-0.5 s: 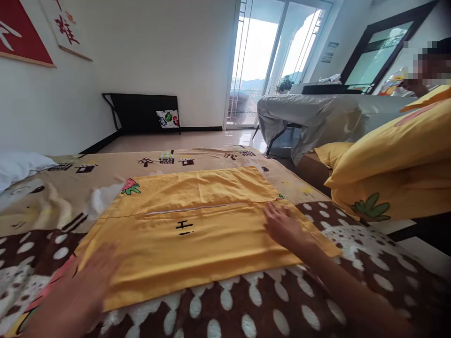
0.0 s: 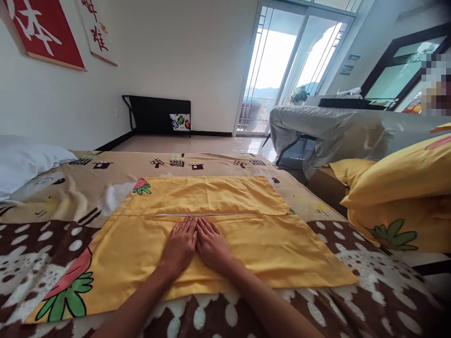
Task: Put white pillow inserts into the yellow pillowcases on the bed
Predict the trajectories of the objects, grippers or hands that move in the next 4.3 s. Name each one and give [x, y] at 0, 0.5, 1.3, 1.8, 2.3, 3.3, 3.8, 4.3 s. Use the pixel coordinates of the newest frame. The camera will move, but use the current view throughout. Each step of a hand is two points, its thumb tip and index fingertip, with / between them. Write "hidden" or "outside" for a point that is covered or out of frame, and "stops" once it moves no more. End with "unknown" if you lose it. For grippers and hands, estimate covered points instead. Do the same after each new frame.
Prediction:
yellow pillowcase with carrot print: [201, 235] [200, 232] [204, 234] [206, 231] [202, 225] [205, 221] [204, 220] [209, 222]
right hand: [197, 238]/[195, 222] [293, 237]/[293, 223] [191, 246]/[187, 244] [205, 202]/[203, 195] [259, 192]/[261, 185] [250, 183]/[251, 177] [228, 184]/[231, 179] [244, 190]/[245, 181]

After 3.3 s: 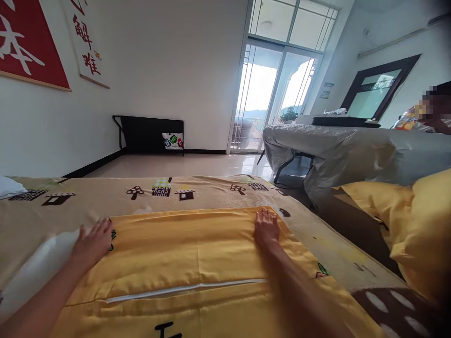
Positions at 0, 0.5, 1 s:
yellow pillowcase with carrot print: [194, 282] [190, 285] [197, 296]
right hand: [254, 222]/[254, 211] [225, 224]/[228, 214] [247, 237]/[248, 222]

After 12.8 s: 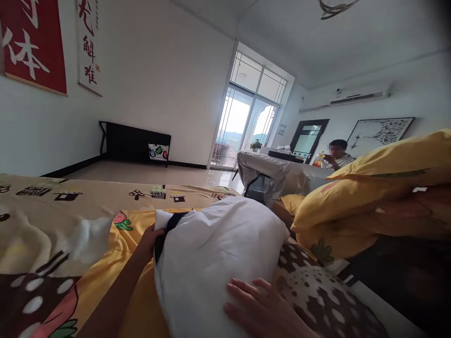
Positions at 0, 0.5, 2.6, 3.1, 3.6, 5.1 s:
white pillow insert: [218, 263] [222, 252] [192, 214] [193, 216] [223, 234] [239, 234]
left hand: [167, 229]/[170, 226] [171, 218]/[169, 223] [132, 227]/[132, 232] [138, 219]/[140, 226] [183, 221]/[183, 215] unknown
right hand: [246, 323]/[225, 309] [225, 322]/[215, 286] [150, 212]/[155, 212] [154, 215]/[159, 224] [215, 214]/[221, 226] [197, 223]/[193, 214]

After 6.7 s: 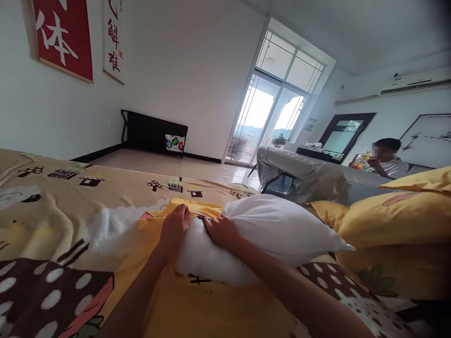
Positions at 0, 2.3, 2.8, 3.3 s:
yellow pillowcase with carrot print: [190, 296] [206, 290] [196, 304] [188, 282]
white pillow insert: [257, 237] [266, 231] [270, 246] [277, 250]
left hand: [188, 211]/[188, 216] [210, 299]/[218, 285] [220, 303]/[214, 297] [227, 271]/[217, 283]
right hand: [209, 224]/[205, 219] [229, 219]/[221, 203] [218, 270]/[218, 271] [218, 318]/[212, 295]

